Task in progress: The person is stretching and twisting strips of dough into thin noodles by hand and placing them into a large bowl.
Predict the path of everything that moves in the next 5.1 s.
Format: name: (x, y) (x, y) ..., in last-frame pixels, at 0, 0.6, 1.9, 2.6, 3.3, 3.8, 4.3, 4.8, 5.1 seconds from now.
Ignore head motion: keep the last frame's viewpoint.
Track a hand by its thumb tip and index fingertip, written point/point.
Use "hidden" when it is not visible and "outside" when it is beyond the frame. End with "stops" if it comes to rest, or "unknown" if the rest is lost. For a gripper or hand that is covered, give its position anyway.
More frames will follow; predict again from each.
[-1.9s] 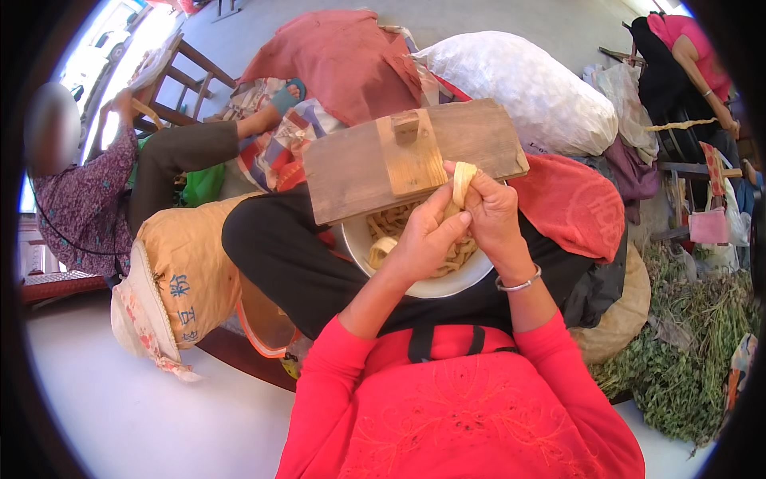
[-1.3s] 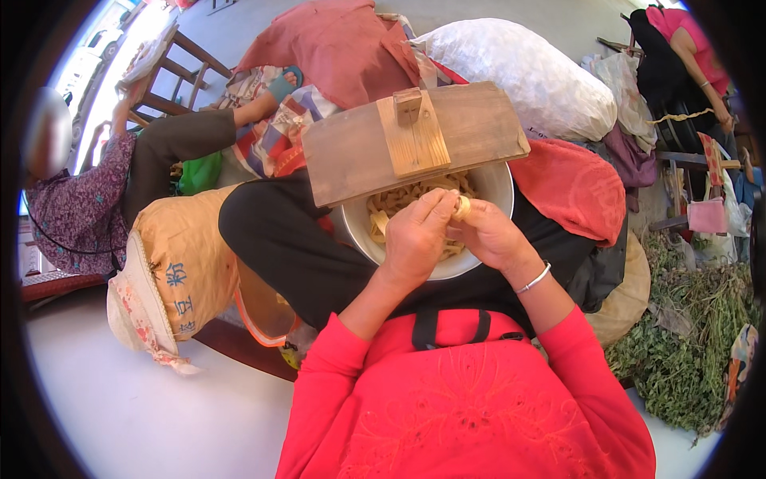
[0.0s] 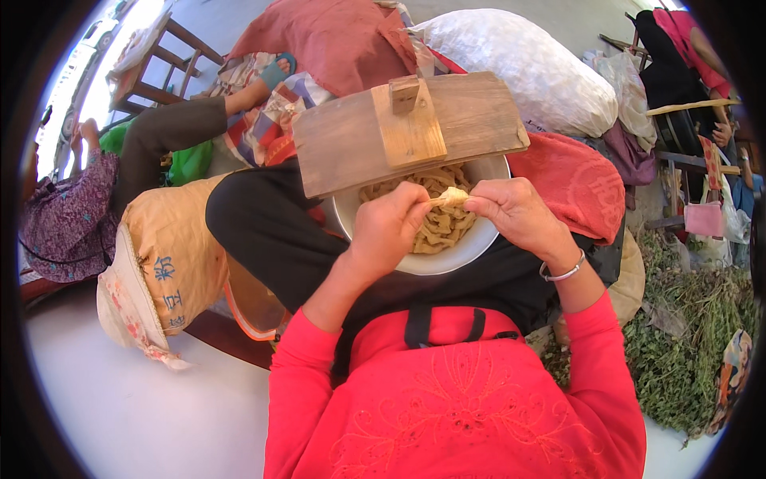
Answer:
pale yellow dough strip: (450, 198) (425, 135) (421, 225) (452, 172) (445, 204) (430, 209) (432, 181) (411, 136) (409, 150)
left hand: (427, 206)/(422, 202) (391, 139)/(395, 141) (418, 191)/(410, 197) (455, 197)/(463, 193) (446, 215)/(451, 185) (410, 220)/(409, 215) (417, 183)/(415, 184) (389, 129)/(391, 130) (386, 149)/(383, 151)
right hand: (468, 205)/(476, 204) (457, 137)/(466, 146) (431, 223)/(442, 231) (445, 169)/(444, 149) (440, 204)/(431, 195) (472, 189)/(467, 163) (450, 175)/(443, 174) (433, 126)/(430, 128) (437, 145)/(437, 141)

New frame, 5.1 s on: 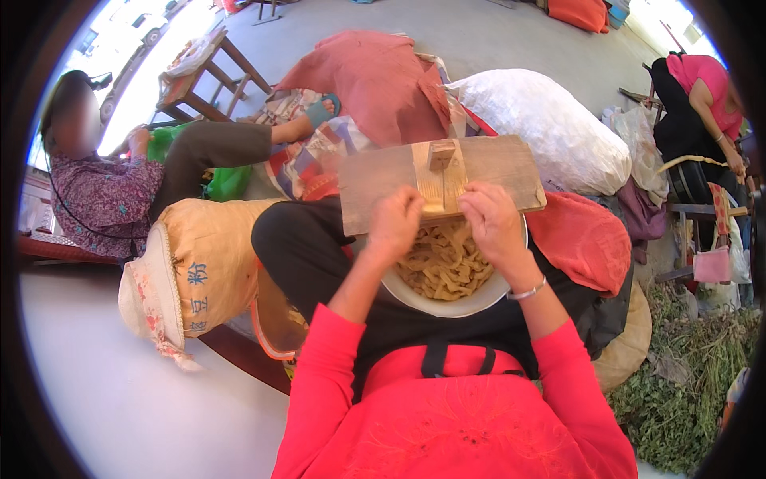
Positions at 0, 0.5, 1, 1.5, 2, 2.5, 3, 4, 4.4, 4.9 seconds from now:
pale yellow dough strip: (440, 204) (450, 303) (503, 230) (471, 252) (472, 234) (457, 251) (473, 244) (438, 202) (443, 257) (493, 240)
left hand: (421, 201)/(417, 202) (471, 257)/(463, 277) (500, 257)/(504, 226) (459, 260)/(463, 243) (467, 232)/(465, 231) (441, 257)/(446, 247) (452, 247)/(449, 251) (408, 195)/(403, 195) (433, 246)/(422, 255) (486, 272)/(496, 248)
right hand: (466, 202)/(467, 198) (446, 315)/(439, 322) (495, 232)/(494, 218) (464, 248)/(453, 258) (477, 242)/(475, 237) (472, 240)/(470, 235) (490, 233)/(487, 230) (471, 205)/(472, 202) (452, 256)/(463, 259) (491, 239)/(484, 223)

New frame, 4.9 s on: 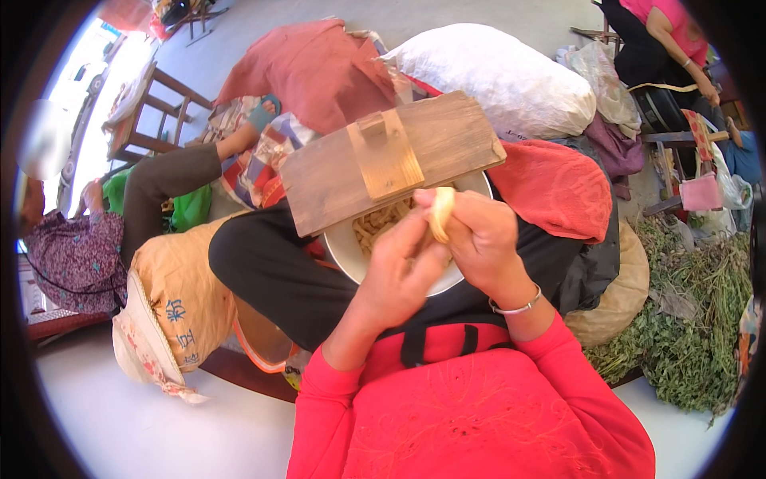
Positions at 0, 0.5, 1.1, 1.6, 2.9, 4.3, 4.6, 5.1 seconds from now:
pale yellow dough strip: (442, 212) (442, 204) (432, 228) (431, 224) (392, 168) (431, 194) (430, 219) (425, 206)
left hand: (442, 248)/(448, 220) (447, 236)/(453, 228) (431, 242)/(431, 216) (418, 229)/(420, 230) (372, 171)/(371, 169) (435, 217)/(441, 211) (416, 230)/(420, 211) (420, 208)/(415, 212)
right hand: (437, 211)/(426, 196) (441, 200)/(433, 184) (428, 225)/(415, 228) (438, 216)/(437, 205) (413, 163)/(413, 160) (430, 194)/(425, 180) (421, 219)/(420, 232) (428, 215)/(422, 211)

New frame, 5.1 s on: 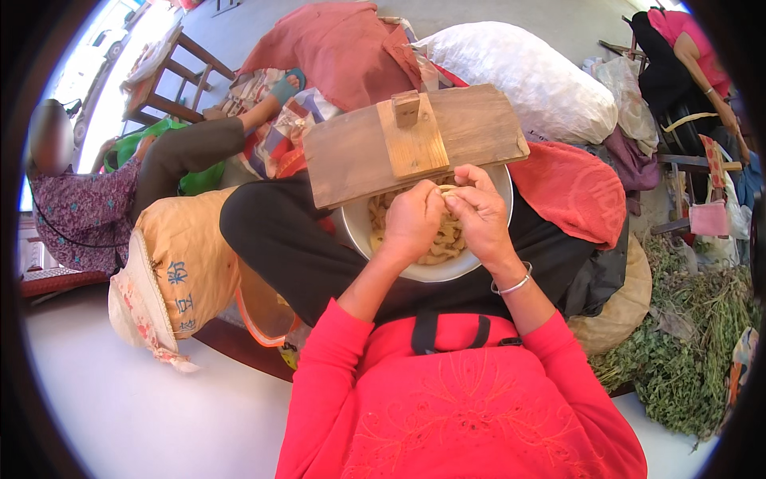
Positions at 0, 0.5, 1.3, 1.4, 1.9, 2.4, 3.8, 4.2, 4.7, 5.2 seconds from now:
pale yellow dough strip: (446, 190) (442, 201) (448, 199) (446, 195) (417, 149) (416, 168) (447, 200) (447, 215) (448, 205) (440, 199)
left hand: (441, 192)/(436, 195) (424, 216)/(420, 211) (432, 203)/(430, 210) (432, 197)/(431, 206) (398, 155)/(401, 154) (403, 170)/(402, 172) (437, 215)/(436, 206) (446, 225)/(446, 201) (432, 215)/(433, 218) (429, 200)/(426, 195)
right hand: (449, 200)/(444, 195) (458, 203)/(456, 190) (461, 188)/(455, 191) (457, 191)/(450, 194) (438, 141)/(436, 145) (427, 163)/(431, 157) (447, 202)/(449, 207) (445, 213)/(430, 210) (454, 196)/(452, 187) (451, 187)/(444, 174)

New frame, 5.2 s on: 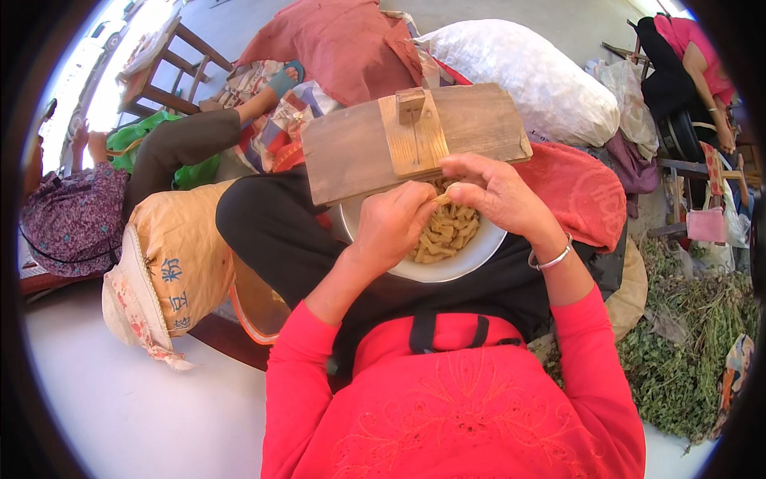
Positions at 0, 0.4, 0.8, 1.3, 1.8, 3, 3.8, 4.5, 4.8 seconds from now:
pale yellow dough strip: (442, 199) (423, 159) (417, 151) (434, 203) (474, 358) (452, 201) (447, 193) (457, 189) (449, 172)
left hand: (430, 199)/(428, 194) (403, 162)/(405, 163) (393, 145)/(389, 146) (415, 204)/(416, 224) (498, 263)/(471, 241) (449, 206)/(447, 192) (427, 203)/(426, 196) (427, 180)/(424, 179) (418, 174)/(414, 174)
right hand: (454, 187)/(447, 174) (447, 150)/(443, 152) (441, 144)/(440, 139) (438, 174)/(453, 181) (462, 337)/(450, 327) (447, 201)/(437, 200) (460, 195)/(462, 195) (469, 166)/(461, 170) (456, 150)/(444, 150)

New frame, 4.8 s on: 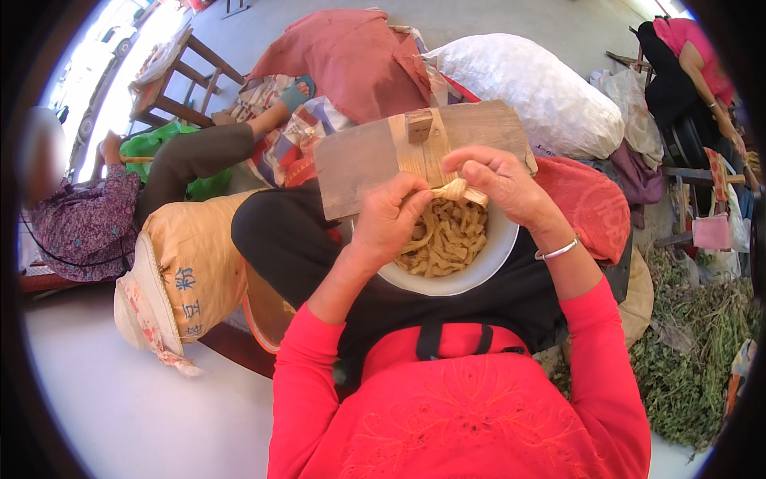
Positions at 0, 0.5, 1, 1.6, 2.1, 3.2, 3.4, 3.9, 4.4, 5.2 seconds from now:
pale yellow dough strip: (455, 190) (444, 191) (424, 168) (452, 230) (528, 254) (459, 225) (455, 219) (464, 215) (449, 213) (424, 166)
left hand: (425, 193)/(421, 193) (424, 193)/(426, 194) (397, 160)/(397, 162) (426, 236)/(423, 248) (473, 248)/(483, 228) (452, 233)/(454, 209) (457, 227)/(457, 209) (453, 233)/(461, 241) (448, 223)/(436, 228) (400, 161)/(399, 164)
right hand: (461, 170)/(450, 170) (460, 181)/(457, 183) (448, 162)/(449, 162) (464, 191)/(479, 200) (496, 279)/(472, 264) (455, 222)/(443, 226) (452, 225)/(448, 222) (471, 189)/(469, 183) (456, 207)/(452, 205) (449, 163)/(448, 158)

